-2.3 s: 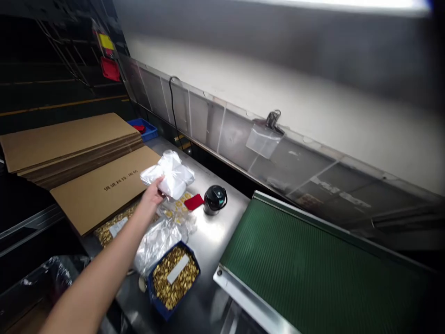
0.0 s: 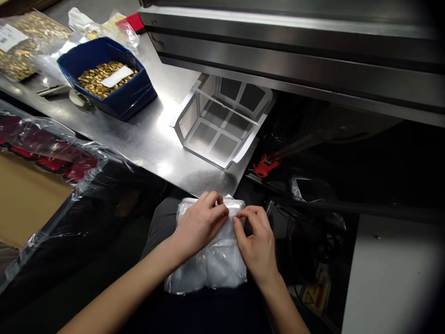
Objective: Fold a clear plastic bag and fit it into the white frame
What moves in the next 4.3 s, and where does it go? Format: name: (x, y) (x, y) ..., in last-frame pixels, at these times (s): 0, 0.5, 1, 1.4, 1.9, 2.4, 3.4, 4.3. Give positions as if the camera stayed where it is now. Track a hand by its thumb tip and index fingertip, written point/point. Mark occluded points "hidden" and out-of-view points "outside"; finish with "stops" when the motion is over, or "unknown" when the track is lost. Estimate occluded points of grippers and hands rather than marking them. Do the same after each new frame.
left hand: (226, 216)/(228, 216) (231, 277)/(228, 273) (226, 276)/(229, 271) (229, 263)/(226, 267) (218, 274)/(222, 270) (218, 272)/(223, 275) (223, 270)/(222, 268) (210, 267)/(231, 263)
right hand: (240, 220)/(236, 218) (251, 285)/(247, 288) (253, 297)/(247, 297) (249, 294)/(243, 292) (235, 272)/(229, 271) (218, 278)/(219, 273) (238, 268)/(234, 267) (233, 267)/(230, 264)

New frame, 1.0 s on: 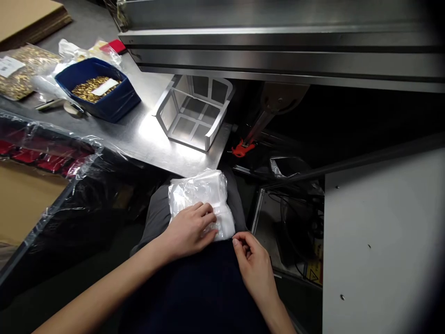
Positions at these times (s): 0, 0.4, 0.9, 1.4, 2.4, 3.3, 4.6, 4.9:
left hand: (214, 229)/(215, 225) (214, 217)/(212, 222) (206, 226)/(210, 225) (204, 221)/(210, 226) (210, 223)/(210, 224) (199, 223)/(216, 217) (210, 240)/(226, 219) (203, 261)/(219, 248)
right hand: (236, 240)/(234, 244) (233, 238)/(229, 240) (220, 224)/(216, 225) (206, 228)/(207, 228) (221, 218)/(219, 220) (219, 222)/(217, 221) (228, 212)/(231, 207) (215, 198)/(223, 193)

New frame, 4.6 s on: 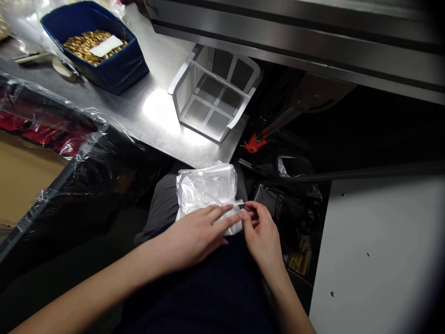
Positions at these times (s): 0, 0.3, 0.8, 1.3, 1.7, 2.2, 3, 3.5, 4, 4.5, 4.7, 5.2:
bundle of clear plastic bags: (208, 199) (206, 203) (208, 204) (205, 205) (202, 209) (165, 153) (199, 144) (206, 145) (219, 158) (215, 149) (214, 145) (207, 125)
white plastic mesh frame: (213, 93) (213, 93) (213, 93) (213, 93) (213, 93) (213, 93) (214, 93) (209, 93) (194, 108) (196, 111) (195, 119) (205, 132)
left hand: (224, 239)/(243, 219) (219, 261)/(235, 249) (182, 246)/(199, 234) (188, 194)/(185, 189) (183, 203)/(191, 189) (149, 140)/(160, 136) (193, 124)/(199, 130) (196, 128)/(204, 136) (214, 154)/(208, 151) (160, 36)/(156, 40) (166, 54)/(162, 64) (172, 71)/(175, 75)
right hand: (242, 211)/(243, 205) (228, 194)/(232, 189) (221, 204)/(225, 193) (217, 202)/(221, 191) (226, 204)/(218, 190) (220, 139)/(220, 144) (230, 117)/(230, 121) (240, 171)/(214, 169) (231, 160)/(222, 159) unknown

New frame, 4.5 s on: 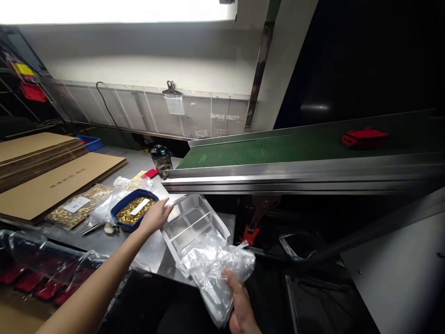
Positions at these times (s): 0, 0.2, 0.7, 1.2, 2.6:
bundle of clear plastic bags: (214, 264) (212, 261) (205, 243) stops
white plastic mesh frame: (196, 232) (196, 235) (205, 244) stops
left hand: (173, 205)/(171, 205) (175, 207)/(173, 210) (179, 213)/(181, 212) (179, 213)/(180, 213) (202, 227)/(209, 215)

